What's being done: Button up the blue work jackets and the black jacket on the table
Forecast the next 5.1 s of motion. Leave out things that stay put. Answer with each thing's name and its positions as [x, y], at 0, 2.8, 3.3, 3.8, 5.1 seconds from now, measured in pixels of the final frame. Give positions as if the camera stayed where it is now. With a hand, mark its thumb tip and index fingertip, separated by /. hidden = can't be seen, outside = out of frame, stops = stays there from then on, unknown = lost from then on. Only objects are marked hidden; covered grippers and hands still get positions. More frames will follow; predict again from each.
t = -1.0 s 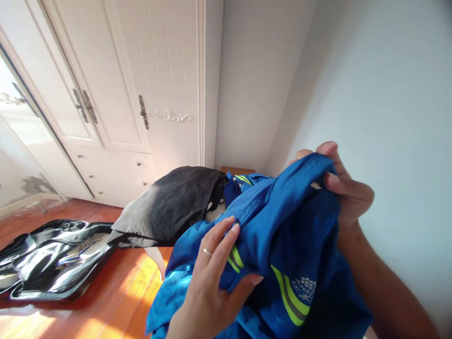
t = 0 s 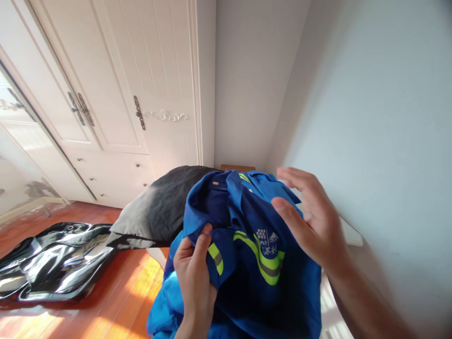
blue work jacket with reflective stripes: [244, 259] [238, 249] [233, 235] [230, 225] [229, 229]
right hand: [272, 205]/[273, 179] [352, 139]/[353, 150] unknown

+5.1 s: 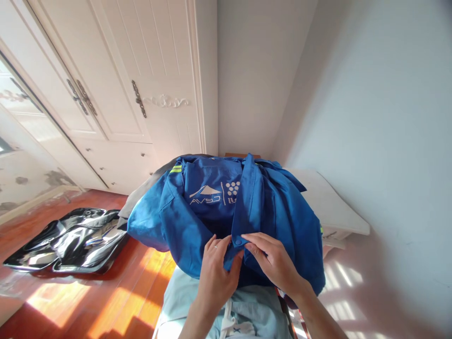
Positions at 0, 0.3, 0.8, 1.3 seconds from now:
left hand: [236, 251]/[234, 239] [230, 248]/[237, 241] [225, 248]/[236, 239] [226, 256]/[238, 239]
right hand: [248, 245]/[239, 238] [240, 248]/[235, 233] [235, 244]/[228, 239] [254, 221]/[251, 235]

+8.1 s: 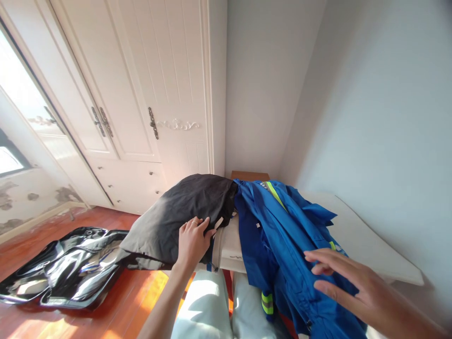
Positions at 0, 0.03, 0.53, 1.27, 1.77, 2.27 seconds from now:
black jacket with white sleeve stripes: [180, 217] [179, 216] [188, 217] [190, 236] [189, 248] [198, 261]
left hand: [210, 227]/[208, 218] [208, 225]/[209, 220] [128, 236]/[123, 260] [166, 295]/[163, 281] [107, 304]/[149, 268] [178, 297]/[176, 281]
right hand: [318, 280]/[306, 256] [312, 283]/[300, 258] [222, 253]/[218, 238] [228, 211]/[233, 204] [153, 304]/[166, 313] [230, 330]/[222, 319]

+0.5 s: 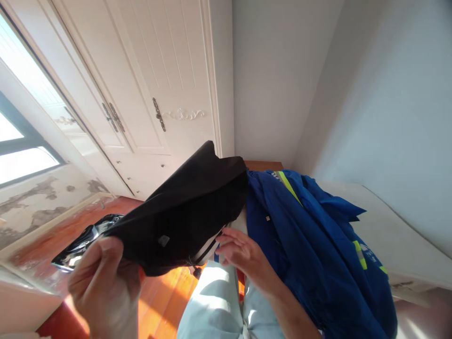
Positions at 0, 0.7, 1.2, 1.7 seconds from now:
black jacket with white sleeve stripes: [187, 212] [193, 229] [190, 243] [201, 256]
left hand: [121, 234]/[121, 256] [167, 289]/[168, 273] [111, 295]/[153, 260] [179, 292]/[180, 273]
right hand: [225, 250]/[222, 232] [232, 205]/[239, 197] [150, 301]/[163, 311] [228, 336]/[222, 321]

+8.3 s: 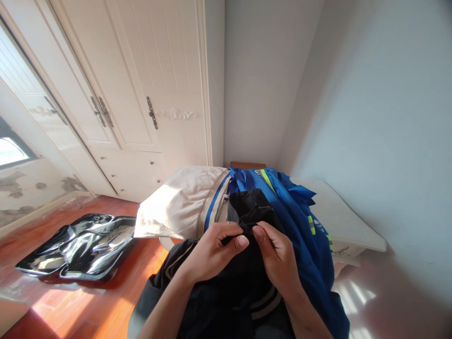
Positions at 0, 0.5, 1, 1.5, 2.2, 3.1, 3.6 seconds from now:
black jacket with white sleeve stripes: [233, 282] [229, 281] [226, 282] [226, 268] [218, 270] [225, 271] [224, 272]
left hand: [251, 238]/[232, 252] [220, 217]/[223, 235] [233, 215]/[219, 228] [233, 217]/[216, 238] [204, 199]/[194, 219] [222, 255]/[226, 254] [220, 252]/[226, 257]
right hand: [253, 228]/[250, 241] [264, 216]/[260, 227] [238, 230]/[248, 220] [218, 278]/[232, 270] [246, 264]/[239, 263] [233, 242]/[234, 259] [233, 237]/[238, 258]

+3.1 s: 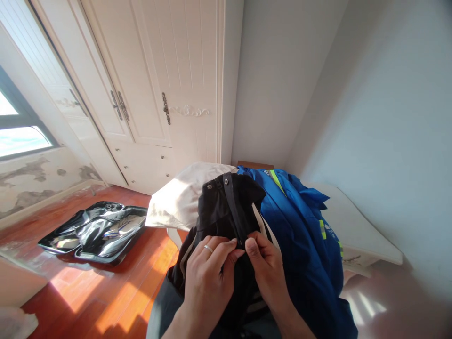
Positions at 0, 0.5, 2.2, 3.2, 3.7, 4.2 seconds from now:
black jacket with white sleeve stripes: [237, 264] [235, 265] [225, 198] [224, 218] stops
left hand: [234, 248]/[238, 248] [232, 245]/[236, 251] [164, 229]/[162, 235] [259, 274]/[255, 294] [252, 258]/[252, 266] [253, 255]/[258, 266]
right hand: [245, 237]/[244, 254] [244, 232]/[247, 254] [234, 111]/[233, 124] [247, 242]/[250, 236] [263, 251]/[258, 257] [250, 254]/[250, 248]

